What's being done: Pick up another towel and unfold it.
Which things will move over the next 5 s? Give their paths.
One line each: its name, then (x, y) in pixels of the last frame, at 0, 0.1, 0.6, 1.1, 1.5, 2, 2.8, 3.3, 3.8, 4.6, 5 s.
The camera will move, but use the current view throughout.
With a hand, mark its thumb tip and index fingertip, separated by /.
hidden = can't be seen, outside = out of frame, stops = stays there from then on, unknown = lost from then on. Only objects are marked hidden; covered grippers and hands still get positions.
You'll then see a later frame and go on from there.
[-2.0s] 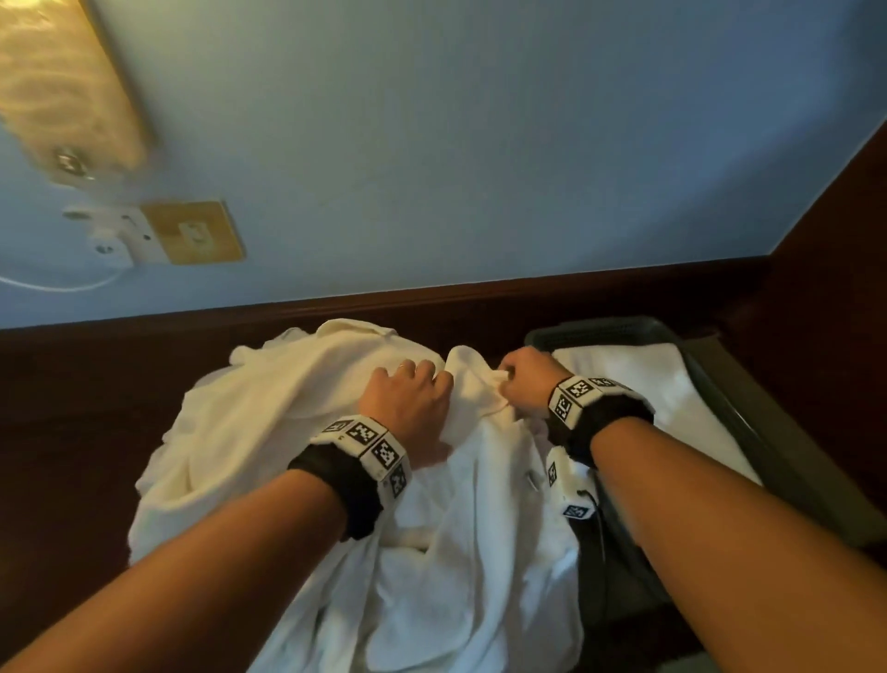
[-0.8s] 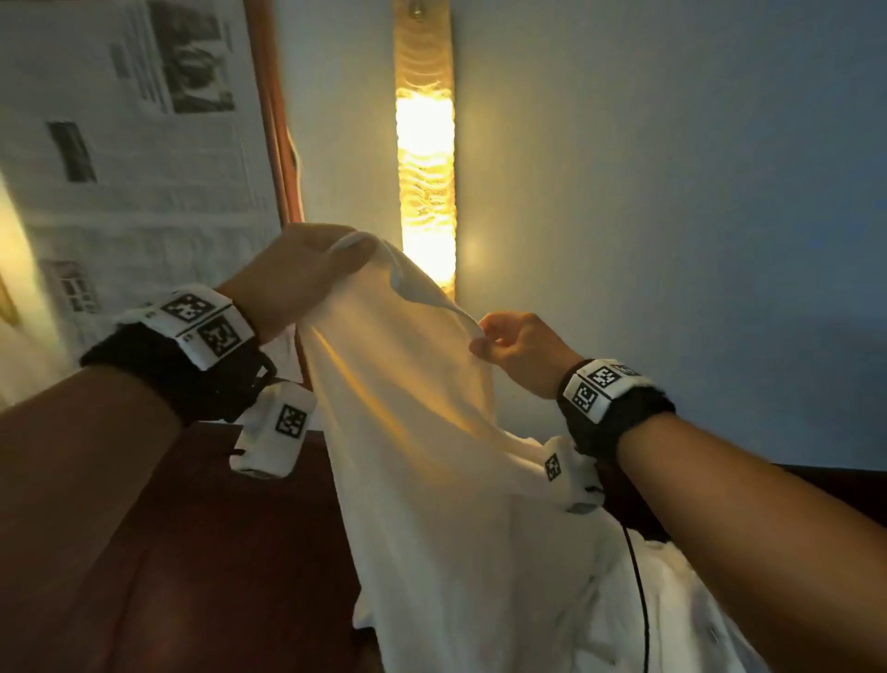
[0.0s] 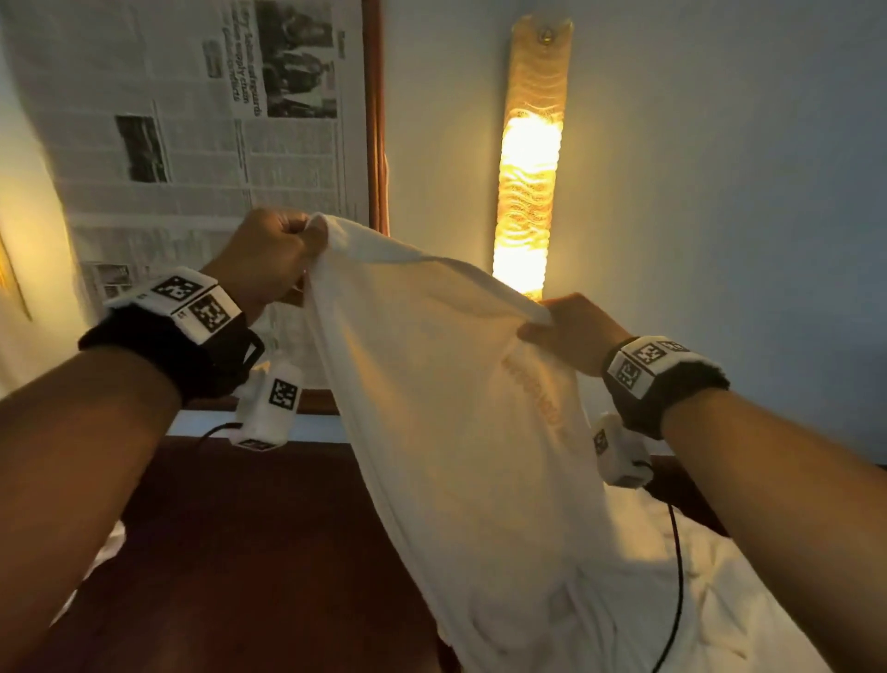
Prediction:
white towel with gold lettering: (471, 451) (493, 465) (539, 449) (509, 421) (460, 449) (511, 496) (755, 604) outside outside outside outside
left hand: (329, 220)/(342, 240) (367, 235)/(380, 236) (522, 238)/(546, 217) (480, 259)/(484, 257) (428, 298)/(405, 288) (447, 234)/(456, 234) (752, 37)/(769, 72) outside/(881, 207) (507, 174)/(560, 229) (36, 315)/(83, 396) outside
right hand: (522, 325)/(527, 332) (529, 309)/(539, 318) (557, 290)/(572, 278) (551, 269)/(548, 270) (537, 250)/(524, 233) (583, 320)/(610, 330) outside/(872, 263) outside (750, 451)/(715, 461) (93, 354)/(93, 403) (244, 648)/(266, 649)

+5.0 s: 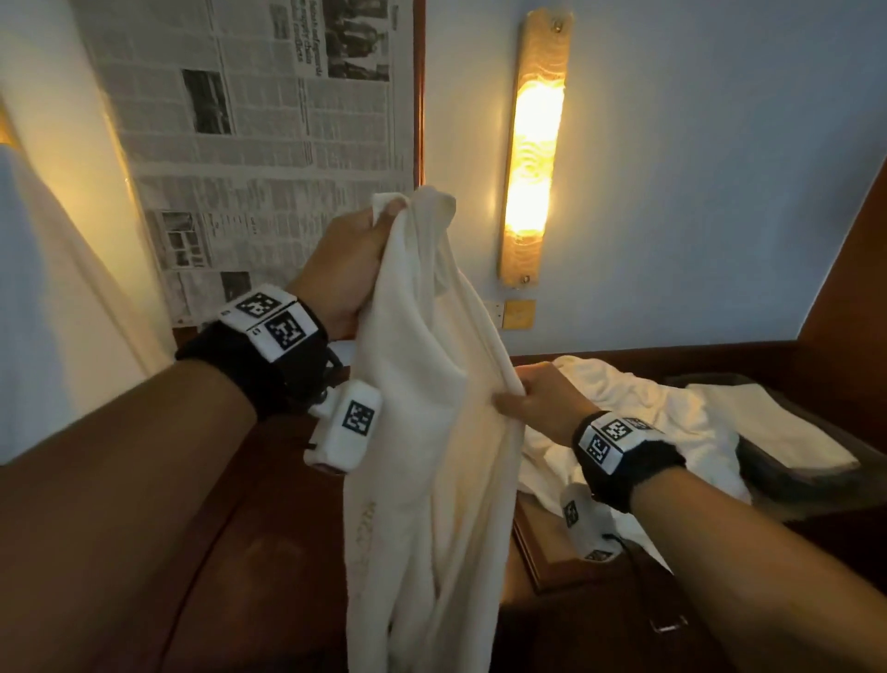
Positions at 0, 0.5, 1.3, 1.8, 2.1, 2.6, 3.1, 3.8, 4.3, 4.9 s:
white towel with gold lettering: (430, 458) (438, 479) (464, 426) (448, 439) (463, 434) (465, 456) (460, 446) (466, 405) (441, 271) (417, 271)
left hand: (406, 202)/(427, 235) (392, 235)/(409, 267) (444, 203)/(461, 235) (444, 245)/(454, 272) (441, 228)/(451, 259) (452, 247)/(463, 279) (433, 229)/(446, 263) (440, 112)/(447, 158) outside outside
right hand: (492, 394)/(494, 401) (498, 331)/(500, 341) (545, 353)/(552, 368) (487, 244)/(481, 268) (476, 284)/(489, 302) (522, 297)/(521, 312) (500, 311)/(509, 320) (525, 113)/(514, 122) outside outside

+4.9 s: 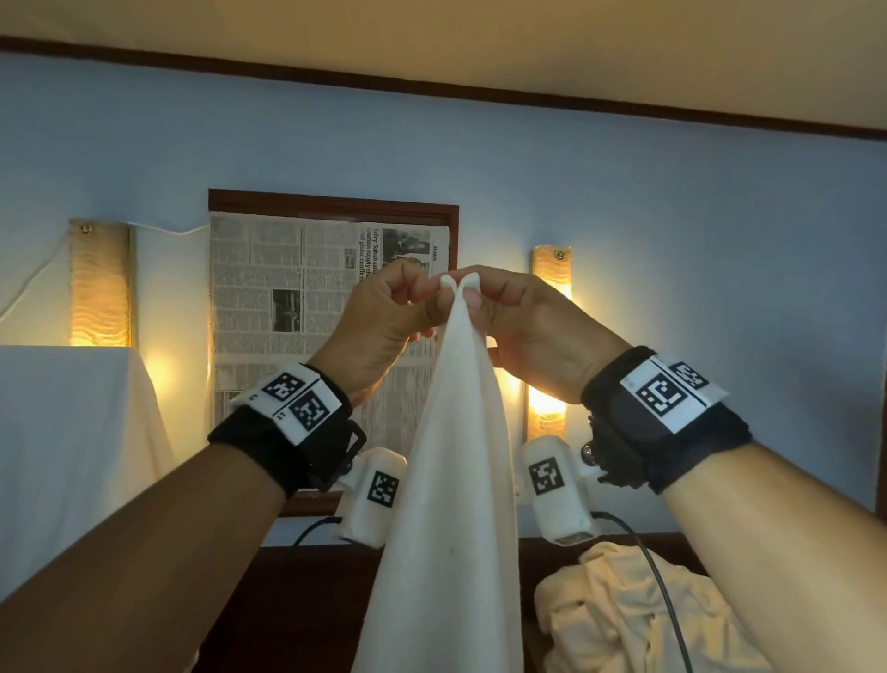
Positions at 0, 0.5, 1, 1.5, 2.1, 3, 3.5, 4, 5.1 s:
white towel with gold lettering: (450, 513) (450, 542) (421, 643) outside outside outside outside outside outside
left hand: (464, 287)/(433, 301) (463, 336)/(461, 351) (424, 396)/(430, 419) (393, 428)/(399, 446) (309, 391)/(312, 407) (465, 483)/(472, 499) (475, 486)/(486, 505) (431, 432)/(420, 431) (365, 488)/(367, 500)
right hand: (454, 294)/(431, 295) (457, 322)/(456, 313) (436, 405)/(431, 412) (429, 553)/(411, 553) outside (485, 582)/(479, 606) (473, 602)/(468, 611) outside (382, 485)/(381, 478)

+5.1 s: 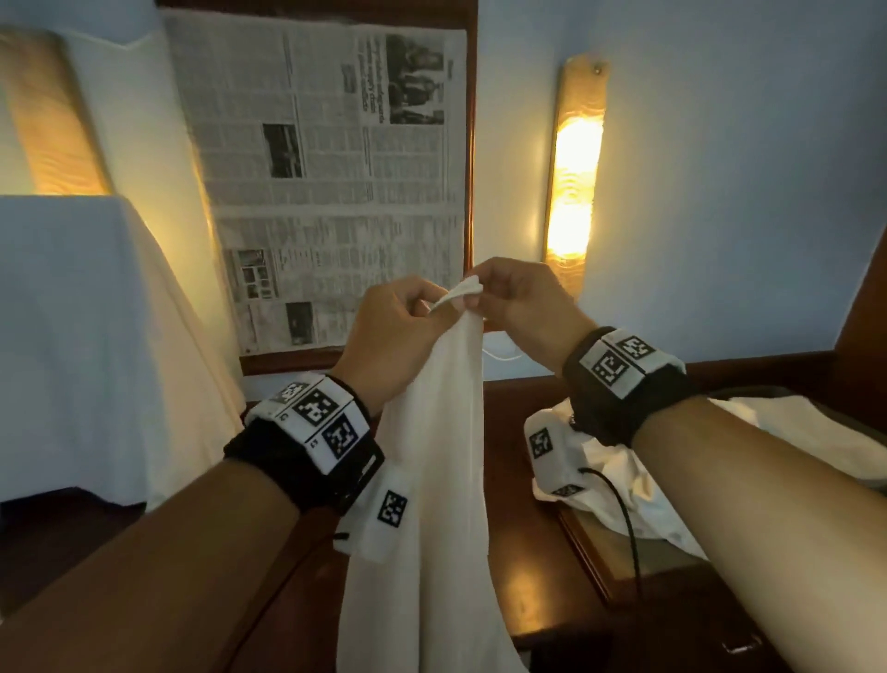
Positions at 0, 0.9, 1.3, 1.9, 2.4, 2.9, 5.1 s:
white towel with gold lettering: (430, 500) (432, 456) (388, 534) (400, 499) (401, 498) (401, 514) (377, 608)
left hand: (461, 296)/(462, 308) (367, 332)/(374, 361) (396, 333)/(380, 356) (285, 490)/(273, 535) (254, 514)/(266, 535) (202, 493)/(185, 505) unknown
right hand: (468, 298)/(464, 293) (454, 225)/(440, 220) (421, 353)/(403, 356) (434, 272)/(421, 266) (459, 276)/(450, 270) (489, 320)/(484, 318) (630, 445)/(625, 430)

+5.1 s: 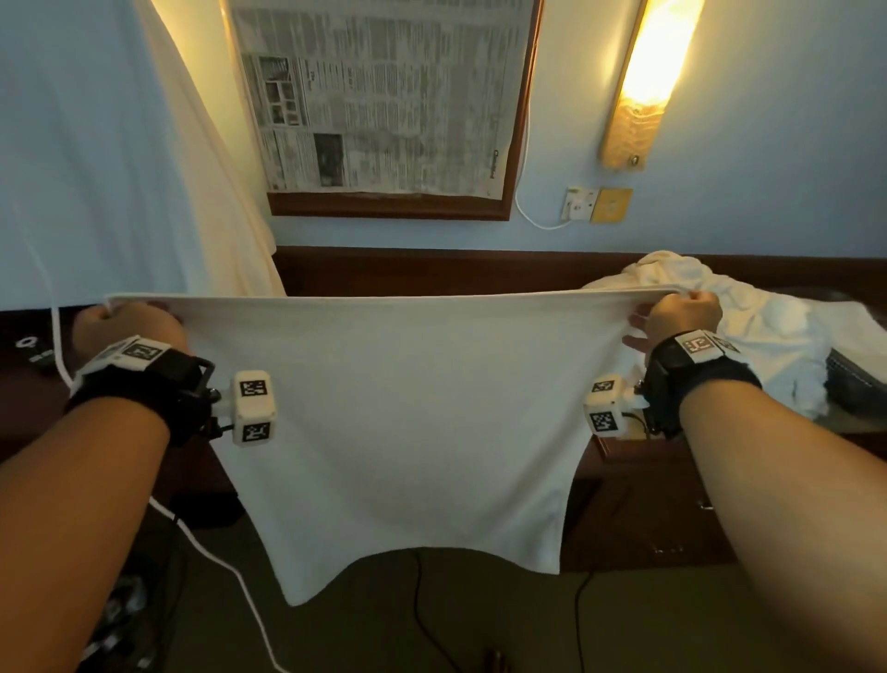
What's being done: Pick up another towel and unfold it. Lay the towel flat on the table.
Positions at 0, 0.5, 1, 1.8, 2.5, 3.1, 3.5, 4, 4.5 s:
white towel with gold lettering: (402, 423) (415, 370) (425, 378) (424, 389) (421, 394) (417, 382) (419, 378) (406, 376) (400, 377)
right hand: (677, 304)/(675, 291) (609, 265)/(613, 265) (511, 305)/(525, 298) (483, 341)/(500, 326) (479, 371)/(493, 344) (482, 415)/(499, 385) (480, 394)/(498, 364) (551, 429)/(556, 429) (560, 429)/(567, 432)

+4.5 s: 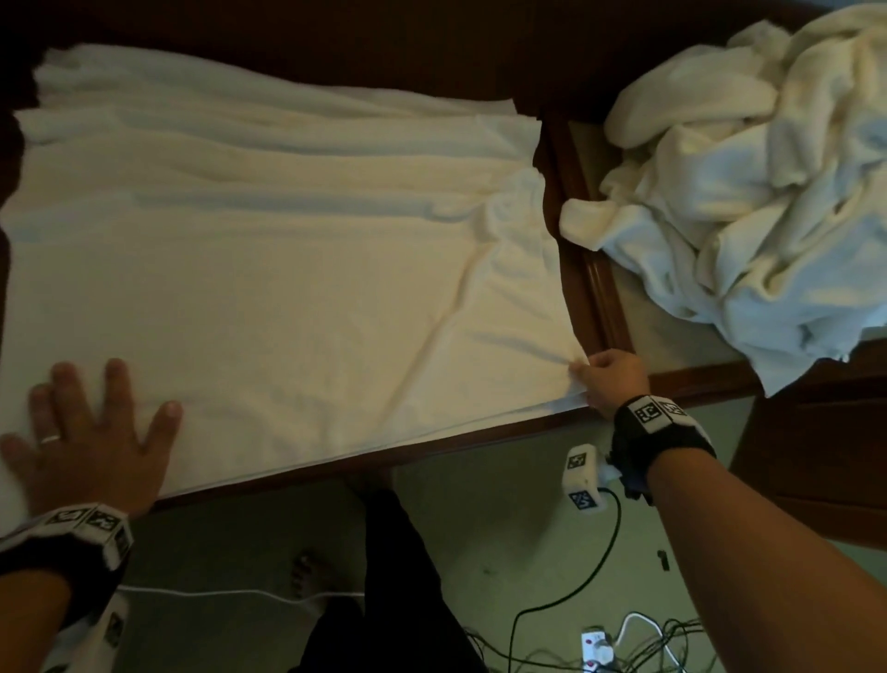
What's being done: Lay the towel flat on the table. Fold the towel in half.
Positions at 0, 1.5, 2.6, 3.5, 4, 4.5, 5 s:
white towel with gold lettering: (284, 271) (331, 323) (332, 243) (309, 301) (302, 297) (307, 301) (321, 325)
left hand: (167, 408)/(116, 367) (55, 530)/(93, 510) (125, 290)/(105, 239) (230, 419)/(174, 357) (259, 423)/(204, 358) (250, 408)/(209, 341) (237, 357)/(200, 342)
right hand: (571, 365)/(581, 371) (574, 431)/(555, 435) (523, 240)/(517, 226) (365, 406)/(379, 337) (493, 342)/(518, 297) (409, 376)/(423, 311) (446, 320)/(454, 308)

